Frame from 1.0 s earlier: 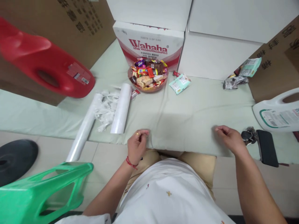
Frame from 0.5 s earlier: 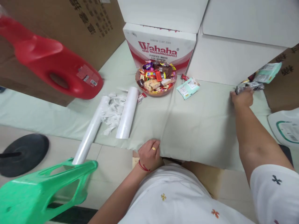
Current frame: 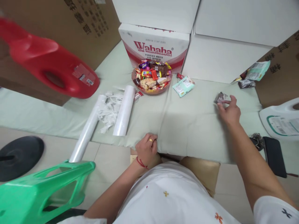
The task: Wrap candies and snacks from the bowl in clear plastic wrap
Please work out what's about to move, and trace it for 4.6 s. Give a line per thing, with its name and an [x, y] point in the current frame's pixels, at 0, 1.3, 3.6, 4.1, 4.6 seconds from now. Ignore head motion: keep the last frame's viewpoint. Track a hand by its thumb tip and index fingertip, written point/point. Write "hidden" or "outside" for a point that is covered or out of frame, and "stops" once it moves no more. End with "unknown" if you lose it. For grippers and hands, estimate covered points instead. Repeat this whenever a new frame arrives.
dark brown snack in clear wrap: [222, 99] [178, 158] [249, 97] stops
clear plastic wrap sheet: hidden hidden [95, 86] [174, 127] [186, 142]
left hand: [152, 139]/[157, 139] [181, 157]/[177, 151] [81, 88]/[87, 89] [167, 135]/[166, 142] [172, 149]/[168, 156]
right hand: [218, 105]/[228, 97] [184, 158]/[181, 152] [219, 137]/[217, 134] [186, 139]/[181, 134] [193, 126]/[193, 132]

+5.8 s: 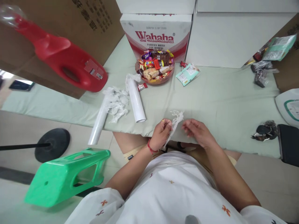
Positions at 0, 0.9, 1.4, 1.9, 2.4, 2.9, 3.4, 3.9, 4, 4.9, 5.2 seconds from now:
clear plastic wrap sheet: [174, 125] [179, 122] [177, 121] [177, 118] [173, 118] [183, 122] [179, 136] [183, 131] [184, 130] [193, 138] [191, 130]
left hand: [174, 122]/[171, 127] [176, 117]/[173, 121] [168, 114]/[170, 121] [156, 106]/[161, 116] [153, 104]/[158, 111] [170, 109]/[168, 116] [175, 121]/[175, 123] [181, 123]/[183, 128] [183, 122]/[180, 125] [183, 113]/[188, 127] [177, 110]/[175, 119]
right hand: [185, 122]/[183, 126] [187, 124]/[188, 129] [187, 115]/[185, 121] [196, 114]/[188, 116] [181, 125]/[180, 127] [202, 121]/[201, 124] [179, 132]/[179, 129] [186, 119]/[189, 124] [186, 119]/[190, 125] [205, 116]/[205, 120] [210, 117]/[211, 122]

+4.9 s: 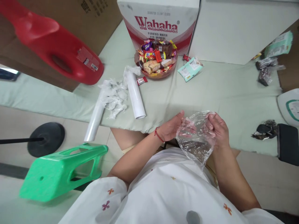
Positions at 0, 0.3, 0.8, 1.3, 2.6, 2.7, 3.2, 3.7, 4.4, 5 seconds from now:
clear plastic wrap sheet: [196, 137] [194, 128] [190, 126] [185, 119] [183, 114] [181, 113] [189, 111] [188, 112] stops
left hand: [186, 110]/[190, 125] [180, 107]/[176, 116] [178, 110]/[173, 118] [167, 102]/[164, 107] [160, 104]/[160, 108] [159, 103]/[158, 106] [183, 106]/[186, 102] [181, 107]/[184, 100] unknown
right hand: [210, 114]/[208, 118] [214, 115]/[213, 120] [205, 118]/[199, 117] [201, 107]/[202, 112] [200, 92]/[200, 98] [199, 93]/[200, 98] [204, 93]/[203, 95] [189, 117]/[186, 116] [203, 132]/[197, 130] [180, 136]/[176, 135]

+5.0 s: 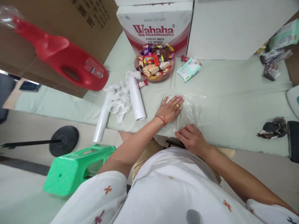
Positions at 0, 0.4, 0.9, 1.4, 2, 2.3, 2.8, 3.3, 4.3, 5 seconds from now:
clear plastic wrap sheet: [188, 114] [188, 114] [187, 114] [195, 113] [194, 110] [193, 109] [190, 110] [185, 109] [190, 111] [188, 114]
beige wrapped pastry snack: [151, 70] [151, 70] [151, 70] [151, 70] [151, 70] [151, 70] [151, 70] [151, 51] [186, 103] [186, 103]
yellow and blue candy bar: hidden hidden hidden hidden hidden hidden hidden [150, 64] [150, 64] [178, 95]
left hand: [181, 108]/[185, 99] [185, 112]/[185, 99] [187, 116]/[185, 99] [187, 121]/[185, 100] [186, 122]/[185, 99] [185, 122]/[184, 100] [181, 123]/[180, 101] stops
right hand: [180, 136]/[176, 135] [188, 136]/[183, 135] [199, 110]/[200, 110] [218, 110]/[222, 111] [204, 89]/[208, 90] [206, 89]/[210, 90] [164, 66]/[167, 63] [146, 58]/[148, 49] [161, 66]/[163, 66] [178, 98]/[177, 95]

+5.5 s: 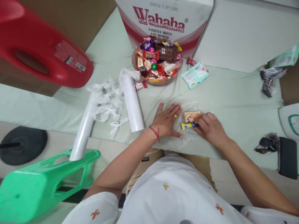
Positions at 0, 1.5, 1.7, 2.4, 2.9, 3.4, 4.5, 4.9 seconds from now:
clear plastic wrap sheet: [192, 123] [196, 115] [195, 115] [193, 115] [192, 112] [191, 114] [197, 114] [198, 114]
left hand: [183, 136]/[182, 109] [181, 119]/[180, 124] [179, 116]/[179, 120] [175, 111]/[176, 116] [174, 110]/[174, 115] [175, 111]/[175, 117] [195, 123]/[200, 112] [195, 123]/[200, 112]
right hand: [193, 127]/[193, 123] [207, 125]/[204, 124] [202, 128]/[201, 122] [202, 116]/[202, 119] [193, 117]/[193, 119] [196, 114]/[201, 118] [208, 120]/[208, 122] [214, 117]/[216, 120]

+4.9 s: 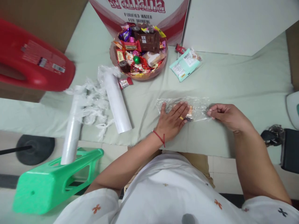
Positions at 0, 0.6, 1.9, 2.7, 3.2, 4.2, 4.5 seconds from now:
clear plastic wrap sheet: [189, 110] [189, 112] [186, 109] [186, 110] [180, 109] [180, 113] [181, 112]
beige wrapped pastry snack: [188, 111] [188, 111] [184, 110] [184, 110] [180, 109] stops
yellow and blue candy bar: hidden hidden [186, 119] [187, 119] [183, 119] [177, 119] [177, 120]
left hand: [186, 120]/[191, 108] [184, 117]/[190, 108] [182, 116]/[186, 114] [182, 116]/[186, 114] [183, 114]/[187, 114] [173, 113]/[175, 113] [170, 117]/[174, 116]
right hand: [206, 113]/[210, 116] [182, 100]/[179, 98] [163, 89]/[168, 88] [177, 102]/[178, 98] [182, 104]/[181, 107] [182, 113]/[176, 112] [185, 123]/[180, 114]

